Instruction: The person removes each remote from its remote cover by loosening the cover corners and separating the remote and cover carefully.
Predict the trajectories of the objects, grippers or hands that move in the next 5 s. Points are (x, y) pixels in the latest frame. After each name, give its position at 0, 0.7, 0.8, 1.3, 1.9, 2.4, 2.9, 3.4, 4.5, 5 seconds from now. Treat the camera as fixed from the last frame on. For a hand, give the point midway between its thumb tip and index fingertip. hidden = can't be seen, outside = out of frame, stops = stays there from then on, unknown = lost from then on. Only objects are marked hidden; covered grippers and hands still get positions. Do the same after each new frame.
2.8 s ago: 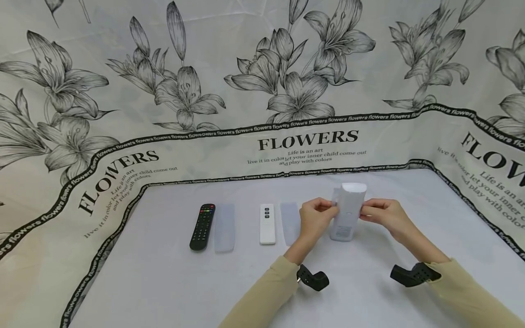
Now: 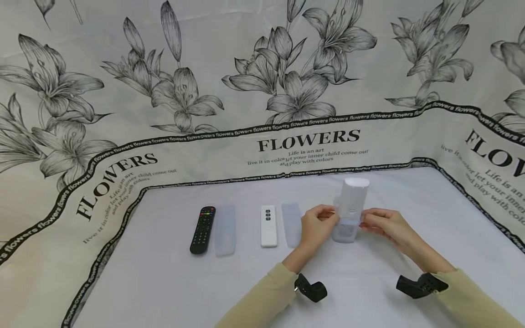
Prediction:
large white remote: (351, 209) (346, 204) (347, 204) (347, 205) (345, 203) (346, 204) (347, 205) (346, 204) (352, 214) (354, 221)
left hand: (344, 212) (342, 211) (343, 212) (342, 213) (342, 215) (340, 216) (340, 218) (339, 218) (339, 223) (340, 224)

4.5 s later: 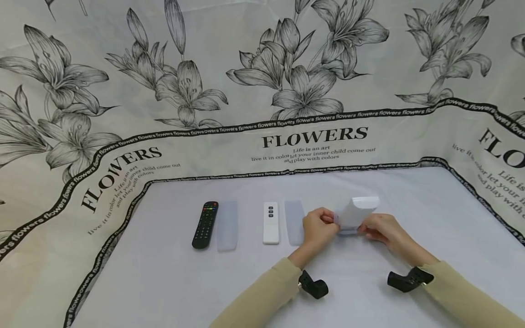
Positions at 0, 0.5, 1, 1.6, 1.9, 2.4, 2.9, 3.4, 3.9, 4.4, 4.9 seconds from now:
large white remote: (357, 213) (359, 221) (358, 216) (363, 230) (365, 234) (365, 251) (362, 261) (354, 248) (358, 244) (354, 240) (356, 240)
translucent silicone remote cover: (348, 222) (348, 224) (348, 223) (350, 221) (350, 223) (354, 229) (354, 228) (351, 216) (351, 216) (352, 213) (354, 212)
left hand: (343, 222) (345, 223) (344, 220) (346, 222) (346, 225) (350, 232) (350, 230) (348, 219) (355, 226) (356, 225) (359, 225)
right hand: (367, 225) (365, 224) (364, 227) (372, 227) (370, 227) (368, 233) (369, 234) (368, 223) (366, 213) (370, 209) (366, 196)

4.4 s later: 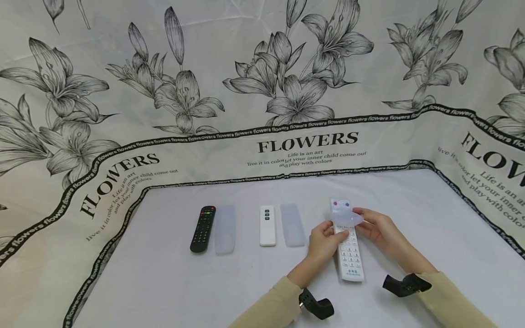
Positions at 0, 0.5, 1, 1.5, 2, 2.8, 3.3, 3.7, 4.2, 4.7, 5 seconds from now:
large white remote: (347, 240) (349, 239) (347, 240) (347, 241) (344, 238) (342, 238) (341, 237) (342, 238) (338, 235) stops
right hand: (362, 210) (358, 198) (357, 200) (355, 196) (347, 193) (344, 193) (343, 191) (344, 192) (347, 193) stops

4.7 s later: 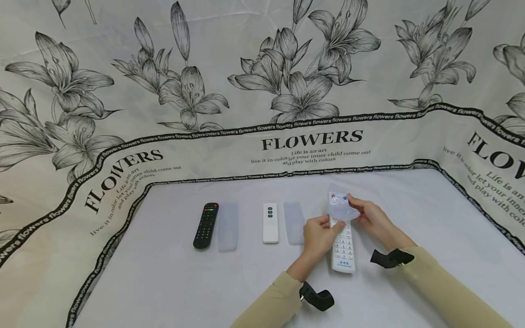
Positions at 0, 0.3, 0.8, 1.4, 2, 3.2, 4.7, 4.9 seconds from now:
large white remote: (341, 231) (341, 230) (343, 235) (348, 242) (342, 240) stops
left hand: (346, 219) (347, 219) (349, 224) (354, 230) (348, 227) stops
right hand: (353, 195) (354, 193) (355, 194) (357, 190) (343, 195) (342, 192) (344, 189) (344, 187)

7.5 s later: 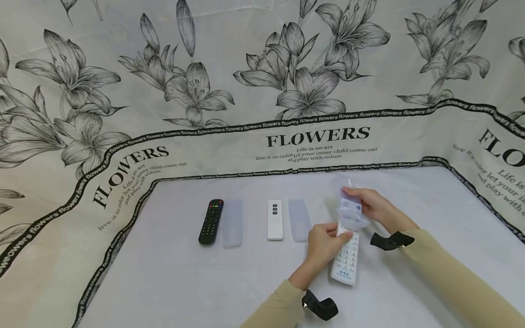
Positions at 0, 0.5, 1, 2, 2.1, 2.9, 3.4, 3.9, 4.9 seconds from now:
large white remote: (348, 241) (349, 241) (347, 239) (351, 243) (352, 245) (353, 248) (350, 240) (342, 228) (341, 226)
translucent silicone remote cover: (350, 205) (350, 204) (349, 201) (353, 200) (353, 199) (359, 192) (364, 182) (369, 184) (361, 185)
left hand: (355, 229) (356, 228) (353, 225) (357, 229) (357, 230) (360, 234) (355, 227) (347, 219) (342, 216)

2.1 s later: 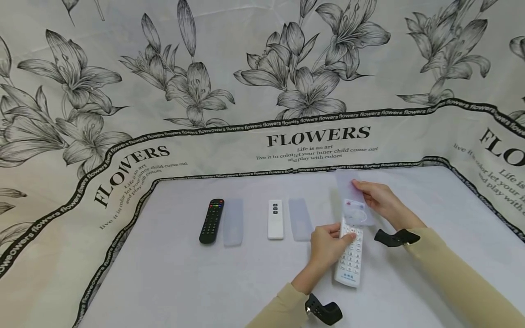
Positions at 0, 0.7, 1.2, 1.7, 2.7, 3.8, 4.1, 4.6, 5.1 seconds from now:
large white remote: (352, 244) (354, 248) (350, 240) (342, 227) stops
translucent silicone remote cover: (354, 199) (359, 191) (365, 182) (369, 183) (361, 184) (360, 188) stops
left hand: (358, 229) (360, 233) (356, 226) (347, 218) (343, 216) (359, 208) stops
right hand: (358, 182) (366, 174) (375, 168) (379, 170) (372, 171) stops

